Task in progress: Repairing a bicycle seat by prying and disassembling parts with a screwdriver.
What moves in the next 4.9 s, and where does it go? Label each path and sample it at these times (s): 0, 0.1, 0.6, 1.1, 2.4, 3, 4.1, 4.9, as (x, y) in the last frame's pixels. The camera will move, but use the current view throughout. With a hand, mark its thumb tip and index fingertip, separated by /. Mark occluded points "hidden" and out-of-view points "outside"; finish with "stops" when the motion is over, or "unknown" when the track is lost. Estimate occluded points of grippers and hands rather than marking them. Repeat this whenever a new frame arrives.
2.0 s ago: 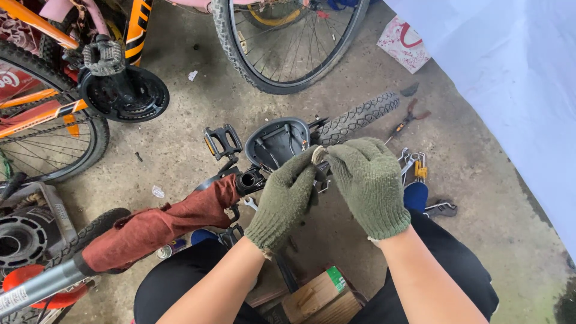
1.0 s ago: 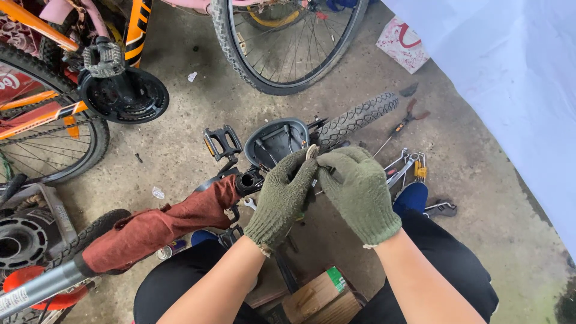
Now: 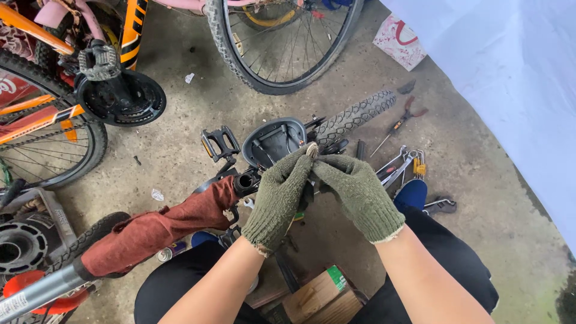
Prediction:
left hand: (313, 159)/(319, 153) (314, 160)/(321, 154) (309, 163)/(316, 150) (312, 169)/(316, 150) (313, 174)/(318, 151) (311, 169)/(318, 147) (314, 164)/(315, 150) (318, 172)/(321, 153)
right hand: (315, 167)/(312, 156) (316, 167)/(314, 156) (319, 165)/(316, 156) (326, 163)/(328, 156) (314, 167)/(318, 163) (318, 163)/(325, 154) (316, 167)/(312, 155) (321, 160)/(322, 154)

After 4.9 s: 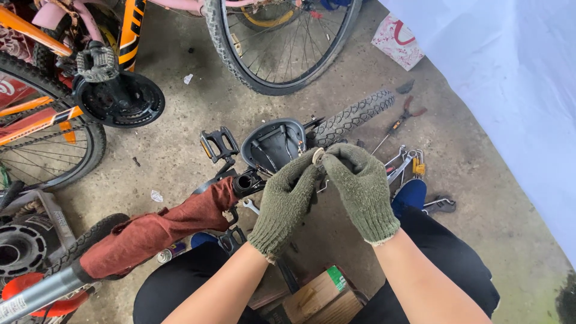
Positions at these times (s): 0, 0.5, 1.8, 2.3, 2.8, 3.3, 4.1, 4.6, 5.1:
left hand: (318, 173)/(321, 154) (316, 170)/(318, 156) (305, 172)/(312, 151) stops
right hand: (320, 160)/(321, 154) (320, 161)/(322, 153) (314, 169)/(315, 162) (314, 172)/(314, 165) (315, 170)/(317, 165) (316, 175)/(315, 165) (318, 170)/(319, 160) (331, 155)/(335, 146) (319, 170)/(320, 155)

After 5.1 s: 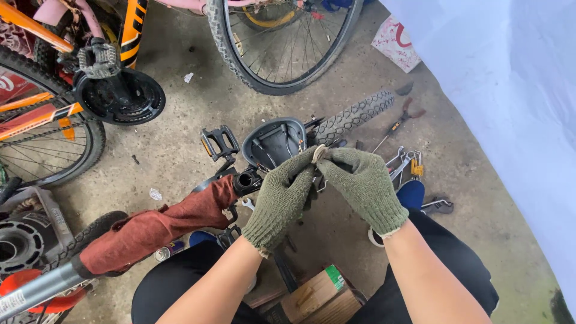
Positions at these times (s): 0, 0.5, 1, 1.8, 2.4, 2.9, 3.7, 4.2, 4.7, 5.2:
right hand: (321, 168)/(322, 153) (343, 151)/(342, 145) (323, 160)/(328, 151) (339, 153)/(337, 143) (320, 159)/(325, 149) (324, 161)/(323, 157) (320, 159)/(326, 149) (338, 147)/(339, 137) (324, 155)/(329, 148) (315, 163)/(322, 153)

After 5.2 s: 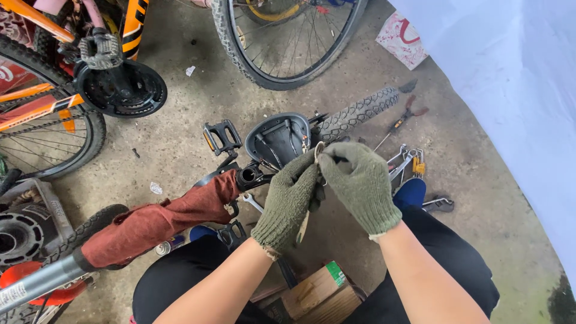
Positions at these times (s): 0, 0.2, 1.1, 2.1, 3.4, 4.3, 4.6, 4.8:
right hand: (318, 160)/(325, 151) (331, 149)/(337, 140) (334, 151)/(337, 144) (346, 141)/(344, 135) (331, 148)/(334, 140) (324, 157)/(326, 147) (316, 160)/(319, 154) (318, 161)/(318, 153)

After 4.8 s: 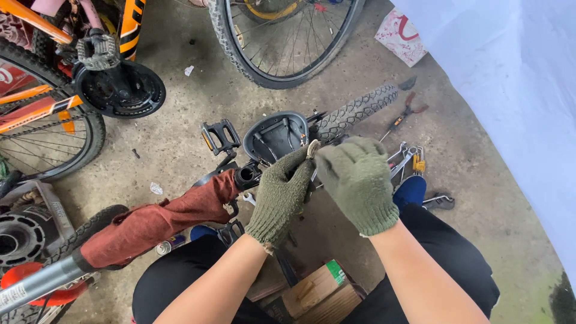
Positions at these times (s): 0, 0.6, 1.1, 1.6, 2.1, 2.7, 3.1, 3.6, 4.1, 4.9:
bicycle saddle: (278, 142) (278, 142) (278, 142) (278, 142) (278, 142) (278, 142) (278, 142) (278, 142) (276, 142) (292, 156)
small worn beige brush: (312, 150) (316, 152) (315, 153) (319, 152) (322, 159) hidden hidden hidden (323, 211) (323, 211)
left hand: (306, 163)/(310, 147) (308, 166)/(311, 149) (311, 167)/(311, 150) (311, 169)/(314, 148) (312, 174)/(317, 149) (296, 228)/(301, 226) (285, 224)/(288, 223) (284, 205)/(278, 198) (302, 186)/(292, 184) (296, 170)/(296, 153)
right hand: (318, 160)/(318, 152) (323, 159)/(325, 150) (319, 159)/(320, 155) (322, 159)/(322, 154) (334, 147)/(340, 142) (340, 153)/(347, 146) (323, 180)/(328, 174) (295, 184)/(301, 173) (280, 157)/(285, 150) (311, 168)/(309, 161)

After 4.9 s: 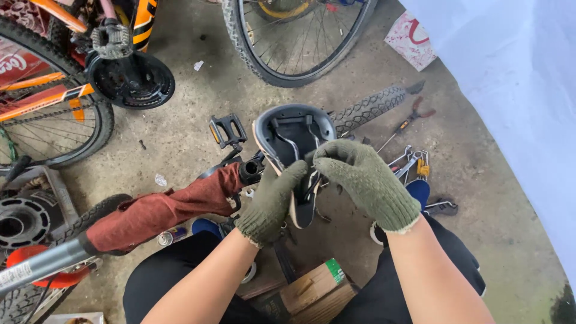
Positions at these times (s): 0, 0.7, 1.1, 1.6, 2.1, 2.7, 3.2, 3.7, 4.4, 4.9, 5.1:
bicycle saddle: (297, 155) (298, 144) (320, 153) (328, 165) (320, 158) (316, 158) (316, 157) (315, 157) (309, 151) stops
left hand: (300, 170)/(301, 153) (308, 169)/(293, 148) (314, 197)/(307, 148) (324, 213)/(318, 142) (318, 200)/(308, 150) (315, 200)/(299, 151) (316, 197)/(303, 156) (317, 202)/(299, 151) (313, 194)/(301, 158) (316, 196)/(306, 159) (314, 196)/(307, 160)
right hand: (315, 167)/(314, 161) (351, 157)/(360, 136) (346, 153)/(351, 144) (353, 166)/(352, 147) (343, 155)/(351, 142) (343, 157)/(348, 144) (343, 154)/(350, 142) (340, 153)/(349, 140) (345, 147)/(352, 136) stops

